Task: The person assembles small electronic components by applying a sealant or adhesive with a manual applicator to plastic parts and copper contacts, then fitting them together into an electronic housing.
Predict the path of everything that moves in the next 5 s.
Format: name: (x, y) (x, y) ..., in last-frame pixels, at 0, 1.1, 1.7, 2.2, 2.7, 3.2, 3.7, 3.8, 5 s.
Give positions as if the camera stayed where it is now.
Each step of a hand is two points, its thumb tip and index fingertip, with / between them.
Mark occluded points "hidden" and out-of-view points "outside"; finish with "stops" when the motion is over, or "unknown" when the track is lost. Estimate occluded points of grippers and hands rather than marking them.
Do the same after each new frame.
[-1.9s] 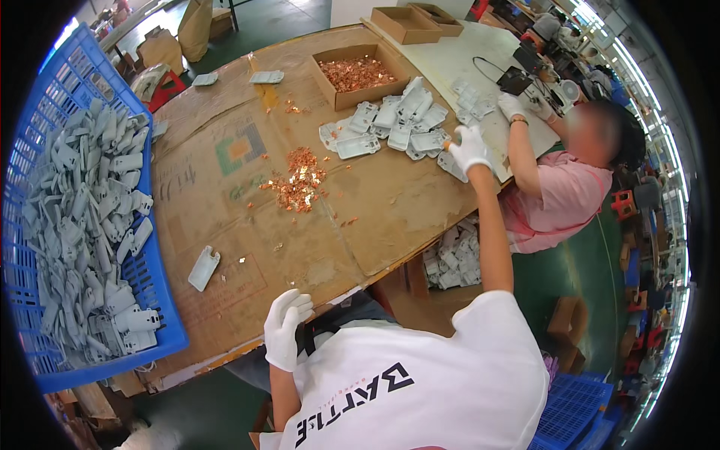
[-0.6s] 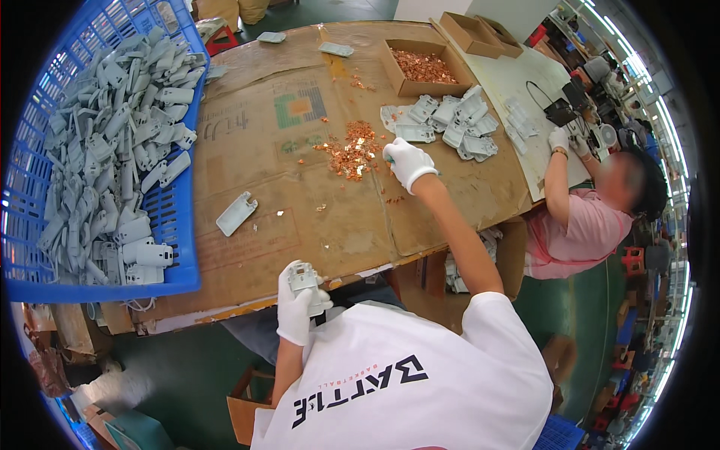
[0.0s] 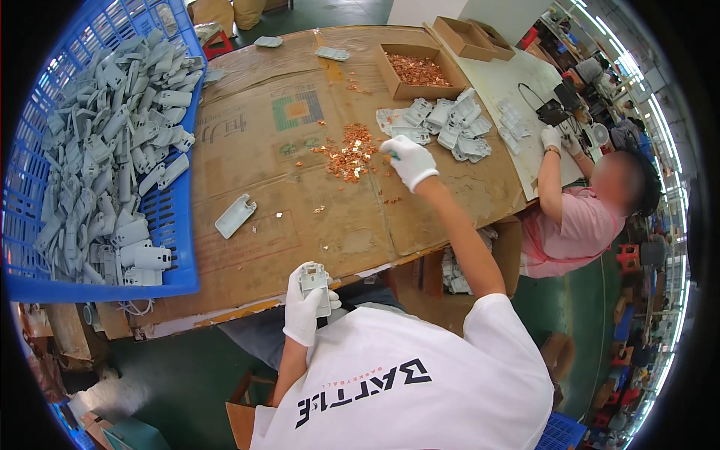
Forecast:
teal applicator tool: (393, 155) hidden (324, 269) (319, 248) (348, 277) (342, 311) (367, 349) (360, 351) (363, 353)
gray plastic housing: (316, 288) (309, 257) (309, 254) (318, 269) (345, 294) (333, 324) (355, 350) (353, 350) (360, 349)
left hand: (320, 293)/(313, 264) (311, 263)/(300, 249) (312, 265)/(300, 264) (312, 273)/(299, 268) (337, 281)/(336, 272) (322, 313)/(327, 298) (349, 339)/(353, 325) (348, 340)/(352, 327) (354, 347)/(363, 335)
right hand: (392, 157)/(386, 150) (392, 144)/(385, 135) (310, 268)/(302, 265) (311, 259)/(305, 243) (344, 281)/(323, 270) (339, 317)/(314, 288) (397, 411)/(396, 398) (394, 415)/(393, 400) (410, 423)/(397, 400)

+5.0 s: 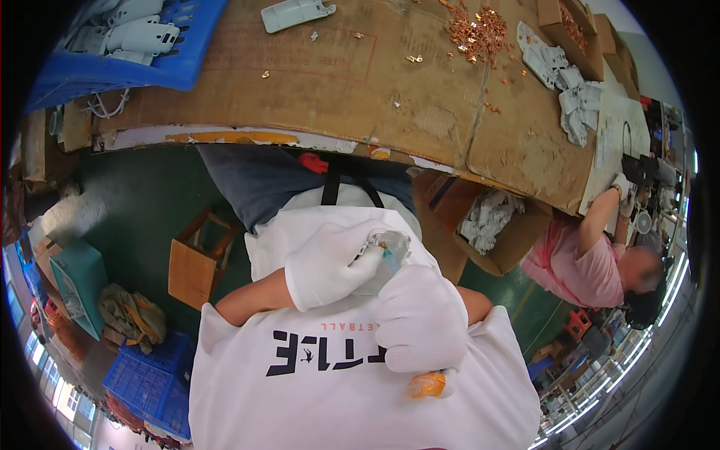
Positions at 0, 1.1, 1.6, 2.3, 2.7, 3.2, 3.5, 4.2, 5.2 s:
teal applicator tool: (393, 267) (391, 260) (468, 222) hidden hidden hidden (503, 59) (492, 39) (439, 100)
gray plastic housing: (380, 254) (380, 252) (366, 187) (603, 143) hidden hidden hidden hidden hidden
gray plastic housing: hidden hidden hidden hidden (565, 107) (429, 84) (408, 96) (400, 93) (396, 102)
left hand: (376, 249)/(391, 237) (375, 247)/(398, 234) (362, 167)/(377, 154) (385, 141)/(396, 125) (356, 135)/(367, 121) (437, 85)/(439, 66) (412, 101)/(414, 73) (410, 97)/(404, 62) (391, 111)/(394, 73)
right hand: (412, 390)/(407, 352) (409, 386)/(409, 351) (433, 387)/(445, 341) (597, 142)/(597, 141) (550, 110)/(560, 109) (493, 119)/(501, 98) (499, 62)/(503, 54) (493, 47)/(494, 42) (407, 100)/(422, 81)

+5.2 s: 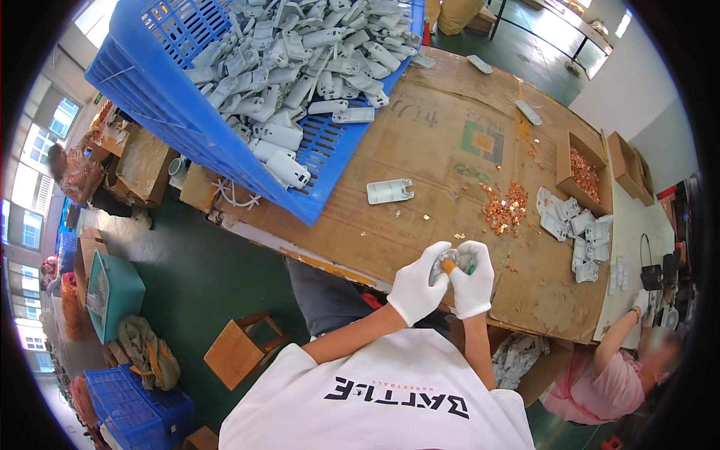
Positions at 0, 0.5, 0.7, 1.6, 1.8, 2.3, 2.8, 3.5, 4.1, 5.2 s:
teal applicator tool: (471, 265) (467, 315) (426, 390) (425, 367) (424, 367) (424, 366) (424, 355) (431, 356) (573, 279) (538, 261)
gray plastic housing: (443, 267) (414, 312) (413, 336) (416, 362) (415, 362) (418, 364) (423, 355) (444, 306) (590, 274) hidden
left hand: (439, 272)/(445, 246) (414, 303)/(423, 291) (412, 326)/(422, 315) (412, 356)/(429, 345) (412, 357)/(429, 348) (420, 363)/(431, 355) (422, 356)/(434, 347) (444, 300)/(453, 289) (457, 285)/(466, 267) (464, 288)/(468, 265)
right hand: (451, 265)/(462, 252) (449, 315)/(449, 308) (412, 396)/(413, 385) (422, 449)/(427, 421) (419, 449)/(423, 421) (425, 448)/(426, 423) (430, 424)/(431, 401) (436, 345)/(435, 328) (572, 280)/(578, 276) (532, 257)/(534, 255)

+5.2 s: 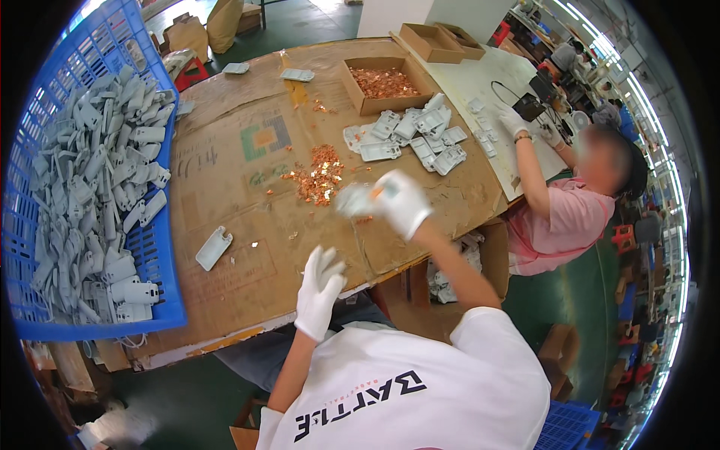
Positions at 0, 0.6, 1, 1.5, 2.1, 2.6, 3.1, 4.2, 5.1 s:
teal applicator tool: (386, 192) (395, 121) (391, 119) (334, 241) (330, 238) (360, 273) (344, 306) (330, 287) (318, 268)
gray plastic housing: (357, 200) (319, 250) (324, 249) (326, 251) (327, 257) stops
left hand: (334, 274)/(324, 251) (318, 255)/(306, 232) (325, 257)/(307, 225) (325, 252)/(308, 231) (324, 252)/(311, 237) (317, 252)/(318, 236) (316, 255)/(318, 238) (321, 259)/(324, 248) (325, 264)/(323, 247)
right hand: (377, 194)/(378, 191) (392, 128)/(394, 122) (394, 123)/(394, 119) (327, 243)/(318, 237) (325, 247)/(318, 231) (339, 280)/(346, 281) (329, 316)/(338, 302) (337, 319)/(330, 303) (343, 310)/(330, 307)

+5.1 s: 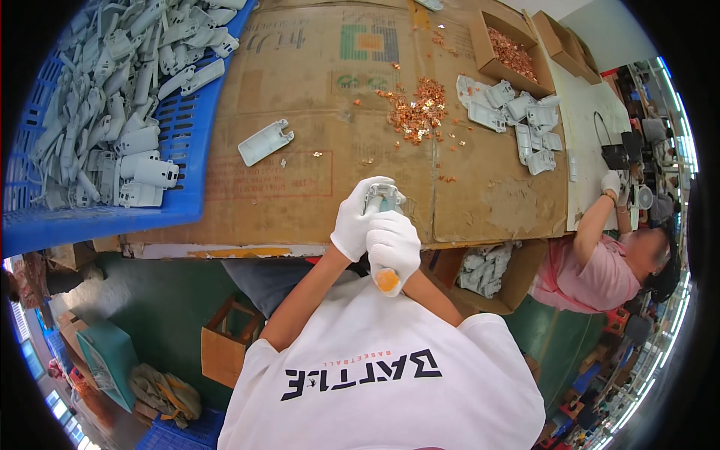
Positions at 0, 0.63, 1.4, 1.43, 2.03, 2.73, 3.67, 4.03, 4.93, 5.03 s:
teal applicator tool: (386, 209) (384, 205) (439, 216) (443, 221) hidden hidden (462, 143) (467, 149) (386, 245) (390, 254)
gray plastic housing: (384, 200) (386, 199) (379, 192) (378, 190) (568, 151) hidden hidden hidden hidden hidden
gray plastic housing: hidden hidden hidden hidden hidden (539, 170) (428, 160) (415, 164) (354, 263) (360, 279)
left hand: (385, 204)/(390, 186) (391, 206)/(389, 182) (372, 181)/(375, 165) (373, 181)/(376, 164) (396, 193)/(398, 171) (402, 204)/(403, 185) (421, 152)/(406, 127) (406, 160)/(401, 139) (350, 257)/(350, 236) (353, 270)/(355, 253)
right hand: (394, 267)/(382, 258) (383, 277)/(379, 253) (381, 231)/(382, 218) (383, 233)/(383, 219) (551, 150)/(555, 146) (544, 148)/(545, 144) (462, 147)/(460, 140) (458, 155)/(460, 147) (364, 253)/(375, 241) (365, 268)/(373, 253)

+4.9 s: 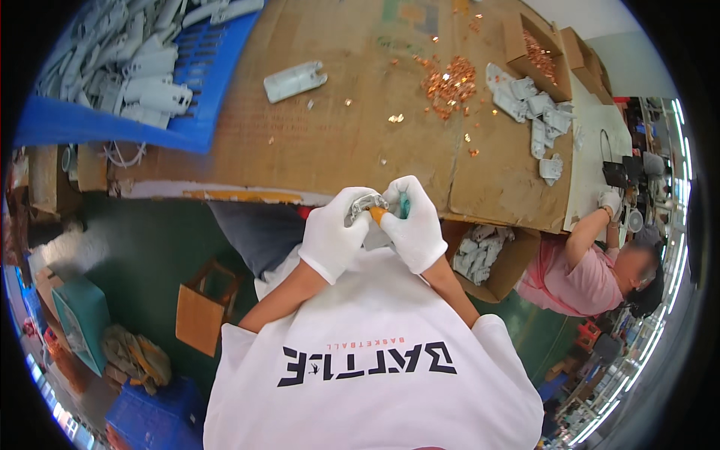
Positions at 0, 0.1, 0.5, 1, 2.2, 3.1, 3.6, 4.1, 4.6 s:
teal applicator tool: (404, 206) (408, 216) (409, 275) (391, 287) (397, 283) (400, 270) (461, 201) (482, 180) (497, 165)
gray plastic housing: (371, 219) (369, 238) (368, 268) (378, 283) (385, 276) (403, 261) (506, 160) (580, 160) (592, 162)
gray plastic housing: (550, 169) (550, 169) (550, 169) (550, 169) (550, 169) (550, 169) (550, 169) (550, 169) (514, 155)
left hand: (367, 213)/(370, 191) (367, 228)/(370, 211) (366, 254)/(375, 240) (376, 278)/(391, 267) (382, 277)/(393, 267) (388, 269)/(395, 261) (479, 166)/(476, 145) (371, 187)/(378, 171) (428, 162)/(430, 153)
right hand: (381, 212)/(393, 201) (380, 228)/(391, 213) (429, 344)/(427, 330) (429, 381)/(410, 358) (431, 363)/(428, 343) (446, 360)/(425, 333) (479, 187)/(484, 177) (555, 156)/(566, 157) (498, 165)/(501, 162)

